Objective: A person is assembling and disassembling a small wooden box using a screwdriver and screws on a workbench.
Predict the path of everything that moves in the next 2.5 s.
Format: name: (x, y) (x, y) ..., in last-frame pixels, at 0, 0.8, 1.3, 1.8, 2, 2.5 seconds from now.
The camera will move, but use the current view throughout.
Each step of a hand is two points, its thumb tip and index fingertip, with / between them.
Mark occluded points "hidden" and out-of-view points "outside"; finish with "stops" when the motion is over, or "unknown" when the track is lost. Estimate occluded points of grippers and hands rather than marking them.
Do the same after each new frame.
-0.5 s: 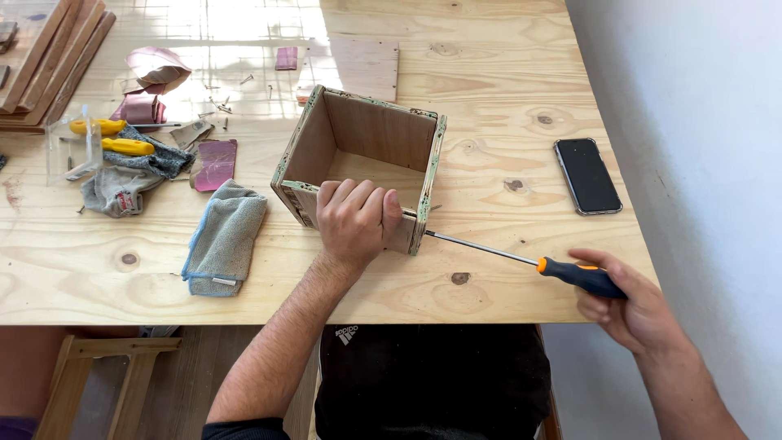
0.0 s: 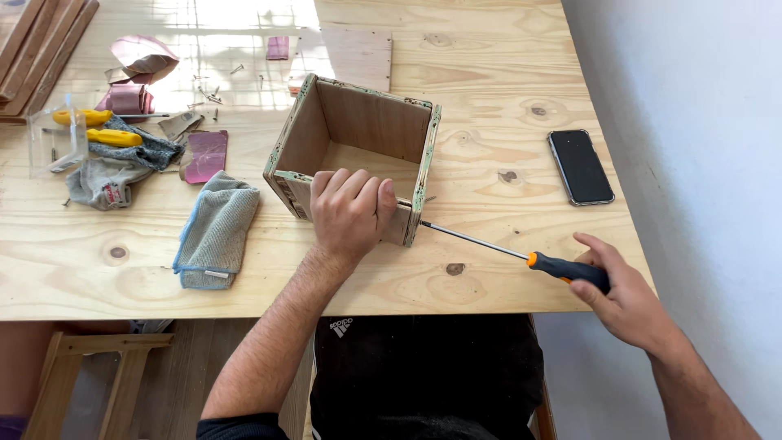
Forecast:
right hand: (573, 284)/(574, 245) (564, 265)/(581, 247) (567, 273)/(576, 248) (574, 272)/(570, 240) (574, 266)/(584, 250) (566, 269)/(574, 238)

